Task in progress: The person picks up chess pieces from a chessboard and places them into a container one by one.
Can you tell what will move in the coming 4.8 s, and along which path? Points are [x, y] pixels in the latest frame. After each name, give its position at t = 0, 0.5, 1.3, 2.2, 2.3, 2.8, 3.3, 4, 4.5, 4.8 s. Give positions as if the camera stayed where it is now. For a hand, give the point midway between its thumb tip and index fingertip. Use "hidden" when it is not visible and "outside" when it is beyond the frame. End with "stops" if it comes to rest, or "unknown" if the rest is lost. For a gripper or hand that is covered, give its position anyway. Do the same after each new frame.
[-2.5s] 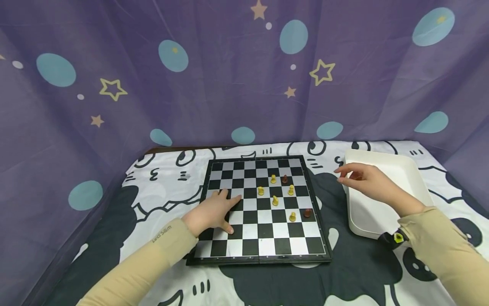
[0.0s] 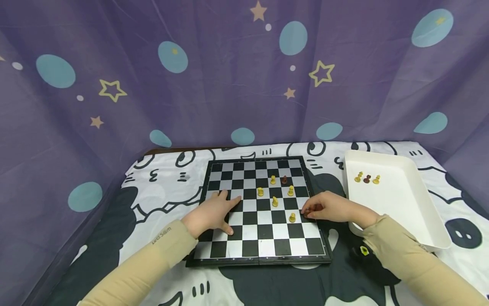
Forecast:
dark brown chess piece: [306, 213] [306, 213] [306, 202] [324, 184] [328, 180] [347, 169] [361, 169] [356, 180] [357, 184] [357, 185]
right hand: [299, 216] [299, 216] [299, 204] [317, 186] [321, 182] [341, 170] [353, 169] [349, 181] [350, 185] [351, 186]

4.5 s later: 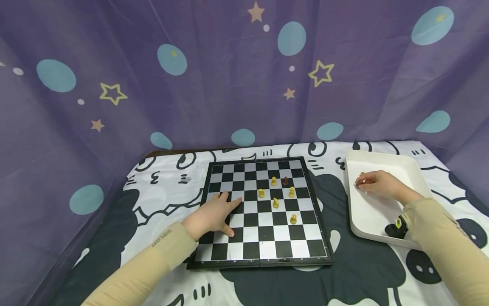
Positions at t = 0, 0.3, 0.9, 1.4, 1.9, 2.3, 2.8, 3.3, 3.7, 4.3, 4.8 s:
right hand: [352, 186] [352, 187] [352, 186] [354, 184] [355, 179] [348, 176] [332, 179] [314, 189] [301, 197] [288, 210] [285, 215]

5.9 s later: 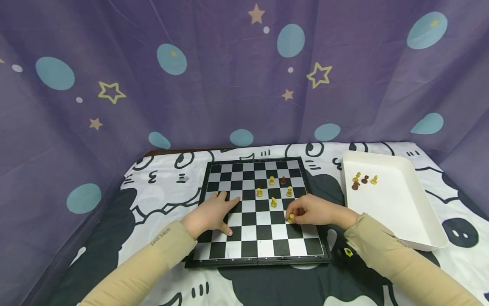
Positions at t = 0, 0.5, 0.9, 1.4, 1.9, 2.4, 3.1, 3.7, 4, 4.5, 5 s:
yellow chess pawn: [290, 218] [290, 218] [291, 210] [298, 203] [310, 201] [323, 194] [348, 176] [366, 174] [368, 178] [367, 183] [366, 185]
right hand: [284, 222] [284, 221] [284, 213] [292, 205] [304, 203] [315, 196] [341, 178] [359, 175] [361, 178] [360, 184] [359, 186]

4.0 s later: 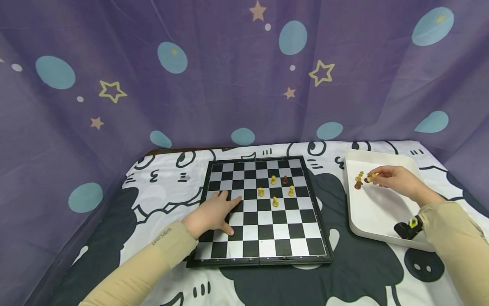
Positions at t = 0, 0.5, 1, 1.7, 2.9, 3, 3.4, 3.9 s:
right hand: [364, 178] [362, 184] [362, 185] [364, 184] [354, 173] [351, 173] [336, 176] [312, 184]

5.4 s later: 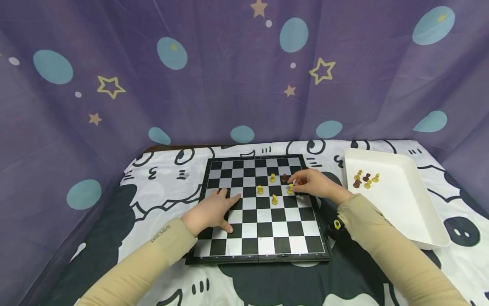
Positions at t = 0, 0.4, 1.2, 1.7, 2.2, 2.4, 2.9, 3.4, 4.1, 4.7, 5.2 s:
yellow chess pawn: [290, 189] [291, 189] [290, 189] [291, 186] [300, 185] [305, 185] [317, 186] [331, 181] [368, 166] [378, 174] [378, 181]
right hand: [284, 187] [283, 188] [283, 190] [284, 187] [292, 185] [297, 186] [309, 187] [323, 181] [359, 165] [371, 173] [372, 181]

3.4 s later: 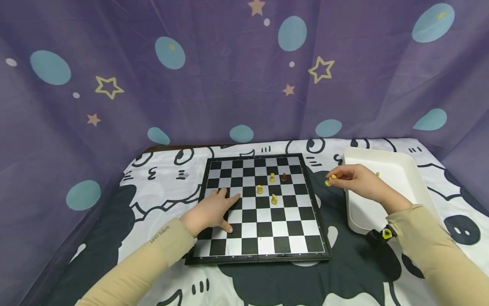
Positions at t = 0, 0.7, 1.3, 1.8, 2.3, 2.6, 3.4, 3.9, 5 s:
yellow chess pawn: [330, 180] [367, 165] [378, 173] [378, 180] [377, 182] stops
right hand: [322, 180] [359, 164] [371, 171] [372, 180] [371, 182] [372, 181] [375, 179] [369, 171] [326, 177]

